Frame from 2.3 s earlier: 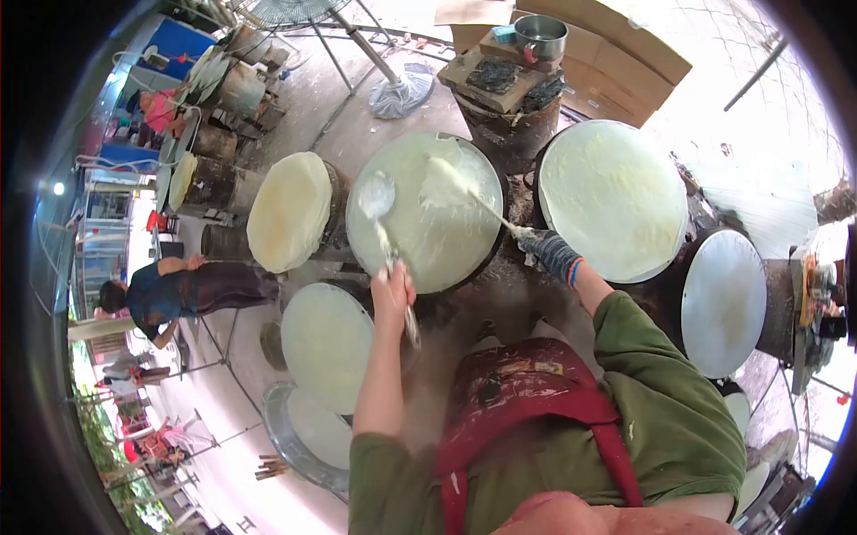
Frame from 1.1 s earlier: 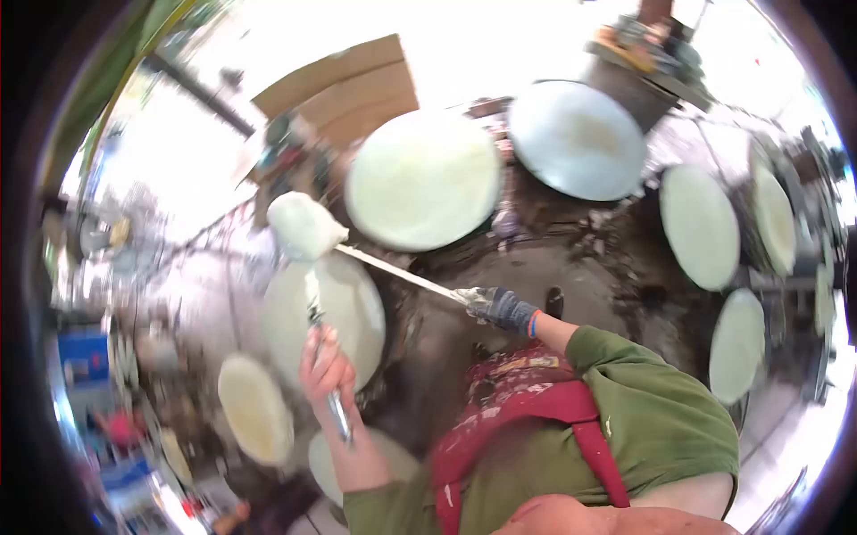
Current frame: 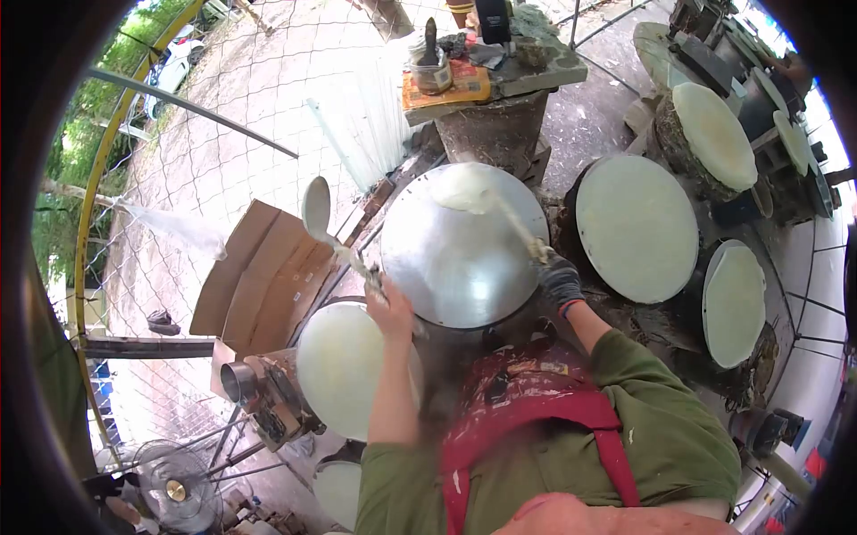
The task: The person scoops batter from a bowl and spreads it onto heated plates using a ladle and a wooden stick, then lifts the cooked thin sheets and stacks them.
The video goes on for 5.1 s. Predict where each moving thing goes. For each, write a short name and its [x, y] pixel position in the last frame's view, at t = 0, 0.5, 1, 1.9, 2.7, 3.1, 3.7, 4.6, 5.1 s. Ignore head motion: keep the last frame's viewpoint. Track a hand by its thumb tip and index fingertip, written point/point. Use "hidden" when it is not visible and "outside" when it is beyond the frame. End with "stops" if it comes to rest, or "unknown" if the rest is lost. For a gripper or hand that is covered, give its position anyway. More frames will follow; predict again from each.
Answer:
metal ladle: [341, 250] [355, 314] [380, 330] [396, 347] [454, 343] [380, 377] [385, 413] [465, 372] [468, 350]
long flat wooden spreading stick: [516, 223] [472, 225] [460, 234] [446, 206] [495, 281] [430, 321] [494, 273] [496, 207] [542, 224]
left hand: [389, 277]/[391, 276] [385, 350]/[386, 353] [418, 359]/[421, 363] [427, 372]/[428, 378] [471, 391]/[464, 392] [414, 422]/[409, 418] [421, 441]/[425, 442] [504, 401]/[507, 404] [505, 381]/[509, 386]
right hand: [530, 256]/[532, 251] [505, 263]/[505, 266] [520, 250]/[514, 241] [500, 206]/[498, 205] [561, 262]/[550, 259] [452, 337]/[452, 341] [519, 316]/[524, 313] [545, 230]/[551, 228] [566, 254]/[564, 259]

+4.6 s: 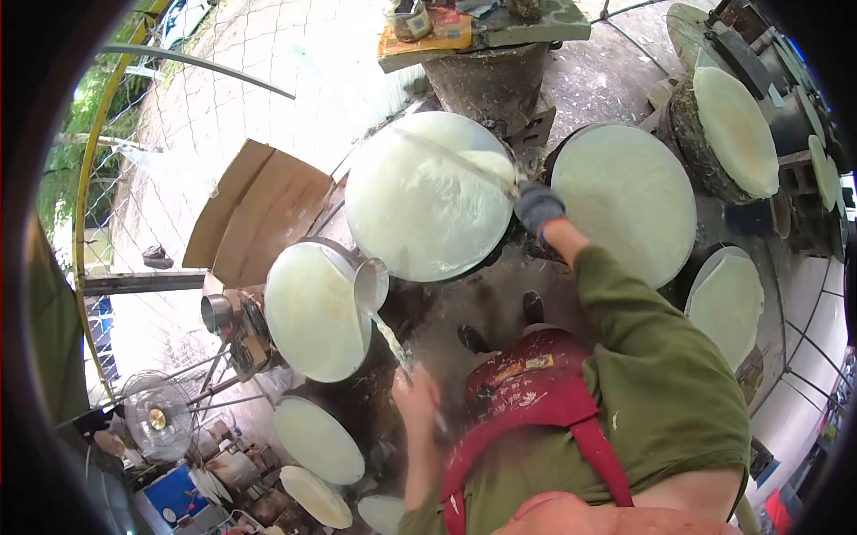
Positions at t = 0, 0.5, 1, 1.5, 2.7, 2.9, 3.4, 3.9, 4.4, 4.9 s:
metal ladle: [384, 328] [388, 306] [412, 181] [424, 255] [487, 389] [549, 397] [496, 457] [369, 525] outside outside
long flat wooden spreading stick: [459, 160] [507, 184] [514, 206] [456, 270] [731, 246] [718, 232] [790, 219] [364, 169] [282, 410] [286, 416]
thin round cooked sheet: [726, 305] [726, 305] [726, 305] [726, 305] [726, 305] [722, 315] [752, 318] [575, 283] [297, 339] [297, 340]
left hand: [419, 365]/[423, 369] [420, 345]/[426, 350] [422, 195]/[423, 203] [430, 262]/[428, 273] [458, 425]/[480, 430] [516, 441]/[541, 446] [495, 487]/[515, 484] outside outside outside
right hand: [510, 191]/[519, 189] [529, 220]/[529, 225] [539, 256]/[536, 246] [476, 310]/[471, 301] [703, 302]/[726, 302] [709, 287]/[726, 285] [775, 266]/[776, 259] [482, 218]/[472, 192] [305, 385]/[301, 377] [311, 397]/[288, 381]

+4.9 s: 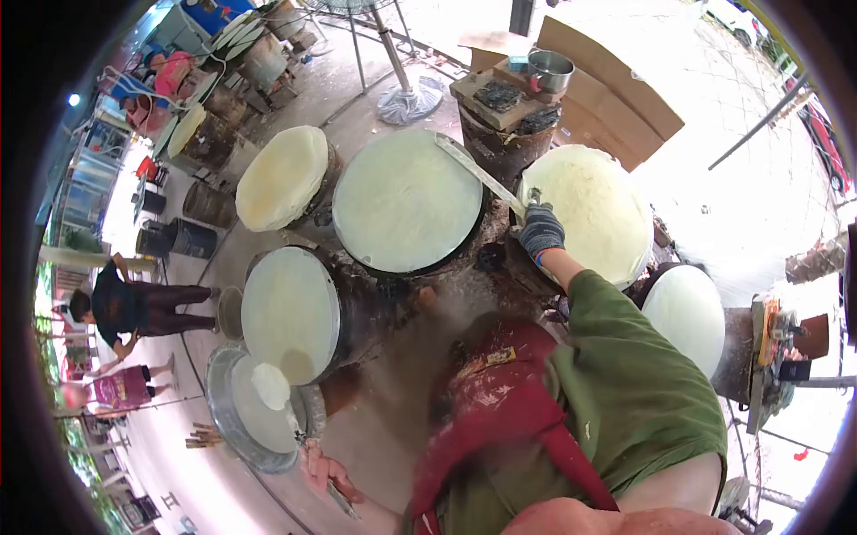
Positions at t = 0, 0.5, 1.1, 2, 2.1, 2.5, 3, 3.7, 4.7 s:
metal ladle: [289, 417] [272, 435] [249, 426] [242, 429] [242, 431] [237, 425] [223, 433] [210, 430] [259, 405]
long flat wooden spreading stick: [481, 175] [495, 161] [479, 193] [536, 111] [551, 106] [669, 109] [398, 72] [223, 102] [269, 326]
thin round cooked sheet: [589, 214] [588, 213] [581, 219] [590, 187] [594, 184] [633, 177] [493, 143] [211, 177] [217, 245]
thin round cooked sheet: hidden hidden hidden [619, 184] [622, 183] [651, 184] [592, 117] [221, 172] hidden
left hand: [295, 457]/[304, 447] [278, 466]/[284, 457] [266, 462]/[267, 452] [244, 450]/[247, 454] [246, 458]/[248, 455] [234, 451]/[233, 443] [228, 453]/[230, 444] [218, 447]/[220, 440] [259, 424]/[261, 425]
right hand: [522, 222]/[540, 193] [558, 213]/[561, 187] [542, 240]/[549, 207] [614, 144]/[607, 126] [624, 146]/[617, 126] [684, 161]/[686, 143] [514, 63]/[489, 43] [229, 138]/[234, 133] [299, 378]/[302, 368]

